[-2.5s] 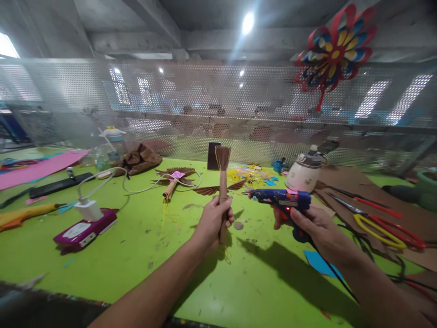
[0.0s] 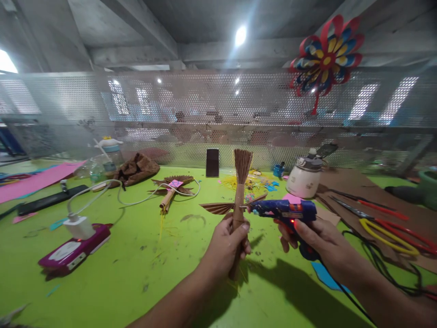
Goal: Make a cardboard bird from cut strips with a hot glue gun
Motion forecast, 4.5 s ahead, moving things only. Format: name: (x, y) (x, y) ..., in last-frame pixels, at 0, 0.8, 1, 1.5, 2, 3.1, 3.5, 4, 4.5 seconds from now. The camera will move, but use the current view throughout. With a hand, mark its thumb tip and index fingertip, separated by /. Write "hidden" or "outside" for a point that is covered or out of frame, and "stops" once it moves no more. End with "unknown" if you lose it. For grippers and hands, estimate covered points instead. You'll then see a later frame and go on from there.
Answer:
brown cardboard bird body with fan tail: (239, 206) (239, 208) (237, 208) (239, 208) (240, 209) (238, 209) (238, 208) (215, 198) (215, 200)
blue hot glue gun: (290, 213) (290, 213) (289, 214) (290, 212) (292, 210) (292, 210) (295, 210) (288, 214) (272, 236)
left hand: (252, 225)/(246, 227) (253, 226)/(247, 228) (252, 224)/(246, 227) (252, 224)/(247, 227) (252, 225)/(248, 228) (252, 222)/(247, 226) (251, 221)/(247, 224) (230, 205)/(224, 208) (229, 206)/(224, 208)
right hand: (293, 225)/(288, 242) (293, 224)/(293, 245) (293, 227)/(295, 249) (293, 227)/(292, 248) (295, 226)/(293, 245) (293, 227)/(293, 247) (294, 227)/(291, 245) (281, 222)/(280, 217) (276, 225)/(274, 219)

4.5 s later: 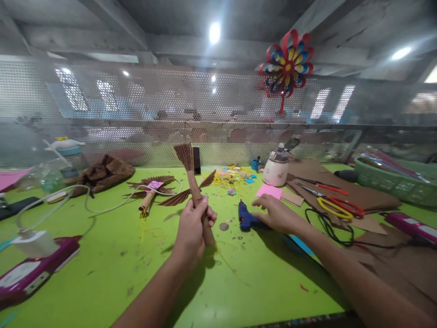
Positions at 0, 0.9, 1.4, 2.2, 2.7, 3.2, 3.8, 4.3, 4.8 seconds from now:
brown cardboard bird body with fan tail: (197, 195) (204, 198) (204, 198) (214, 200) (216, 199) (208, 196) (216, 198) (220, 199) (224, 204)
small pink paper loop: hidden hidden (239, 187) (230, 215) (231, 212) (225, 204) (232, 209) (235, 215) (242, 209)
left hand: (211, 199)/(206, 202) (216, 202)/(214, 204) (216, 202)/(213, 205) (232, 213)/(225, 211) (234, 214)/(228, 212) (228, 209)/(220, 208) (234, 214)/(229, 212) (238, 218)/(232, 214) (229, 218)/(235, 219)
right hand: (254, 212)/(252, 207) (232, 192)/(235, 190) (238, 192)/(243, 192) (233, 213)/(236, 217) (231, 207)/(234, 210) (226, 212)/(230, 217) (233, 205)/(234, 211) (236, 212)/(235, 214) (246, 202)/(244, 211)

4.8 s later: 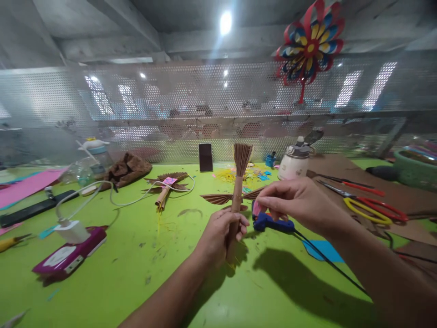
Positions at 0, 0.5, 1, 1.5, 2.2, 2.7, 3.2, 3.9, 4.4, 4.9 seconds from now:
small pink paper loop: (256, 209) (246, 201) (245, 200) (245, 199) (245, 200) stops
left hand: (242, 217)/(247, 218) (245, 218)/(250, 218) (244, 220)/(252, 218) (245, 219)/(253, 214) (244, 206)/(253, 213) stops
right hand: (260, 202)/(258, 211) (248, 197)/(248, 203) (245, 195)/(246, 201) (247, 194)/(247, 198) (248, 196)/(247, 201) (247, 196)/(246, 201) (247, 196)/(247, 202) (248, 198)/(249, 203) (248, 200)/(249, 205) (245, 203)/(249, 207)

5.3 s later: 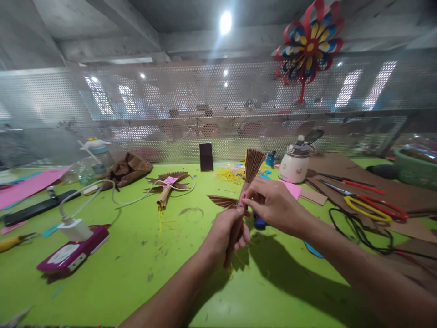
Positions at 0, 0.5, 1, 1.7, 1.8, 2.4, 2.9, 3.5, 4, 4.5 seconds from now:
brown cardboard bird body with fan tail: (241, 205) (240, 204) (239, 204) (231, 197) (232, 198) (227, 194) (212, 191) (212, 195) stops
small pink paper loop: (243, 199) (242, 197) (242, 195) (231, 186) (231, 186) (228, 185) (211, 183) (211, 186) stops
left hand: (242, 207)/(251, 218) (240, 207)/(250, 217) (241, 212)/(247, 223) (238, 223)/(240, 201) (242, 220)/(241, 203) (245, 211)/(237, 204) (222, 193)/(225, 193) (224, 200)/(222, 200) (225, 201)/(222, 204) (225, 201)/(222, 203)
right hand: (248, 200)/(250, 206) (248, 199)/(249, 206) (245, 200)/(251, 208) (250, 206)/(247, 213) (249, 212)/(243, 215) (246, 219)/(238, 223) (271, 187)/(271, 200) (261, 188)/(262, 192) (245, 191)/(243, 189) (246, 182)/(244, 182)

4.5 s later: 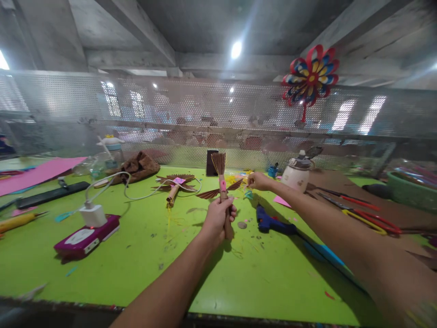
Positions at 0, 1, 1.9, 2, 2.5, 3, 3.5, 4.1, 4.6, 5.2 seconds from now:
brown cardboard bird body with fan tail: (224, 195) (225, 194) (228, 196) (229, 197) (226, 198) (226, 197) (221, 196) (228, 196) (232, 196) (234, 197)
small pink paper loop: (223, 187) (224, 185) (228, 188) (228, 188) (226, 189) (225, 188) (219, 186) (228, 187) (233, 188) (234, 188)
curved pink paper strip: (249, 185) hidden (254, 241) stops
thin blue paper strip: (249, 195) (249, 195) (249, 195) (249, 195) (249, 196) (251, 194) (247, 199) (247, 214) (250, 211) (250, 207)
left hand: (235, 199)/(231, 201) (235, 198)/(234, 199) (239, 201)/(237, 202) (239, 202)/(237, 203) (236, 202)/(233, 204) (236, 202)/(233, 203) (230, 198)/(228, 201) (240, 199)/(236, 201) (245, 206)/(241, 203) (244, 205)/(243, 203)
right hand: (251, 187)/(249, 187) (255, 208)/(251, 208) (259, 216)/(256, 219) (262, 207)/(260, 211) (255, 196)/(246, 195) (253, 191)/(252, 192) (248, 199)/(246, 200) (246, 211)/(254, 215) (250, 211)/(256, 214) (251, 208)/(257, 213)

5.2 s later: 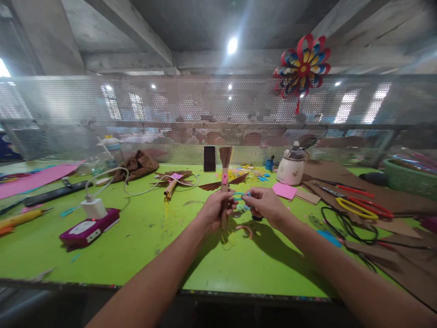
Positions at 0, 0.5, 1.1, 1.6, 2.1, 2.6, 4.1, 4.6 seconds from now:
left hand: (234, 195)/(234, 193) (236, 199)/(233, 193) (238, 199)/(233, 195) (239, 200)/(233, 195) (242, 199)/(236, 195) (241, 198)/(236, 198) (244, 200)/(238, 199) (244, 200)/(241, 200)
right hand: (241, 197)/(247, 202) (242, 199)/(245, 203) (242, 201)/(240, 197) (242, 202)/(238, 192) (242, 199)/(239, 193) (242, 200)/(238, 197) (243, 199)/(241, 196) (246, 199)/(243, 202)

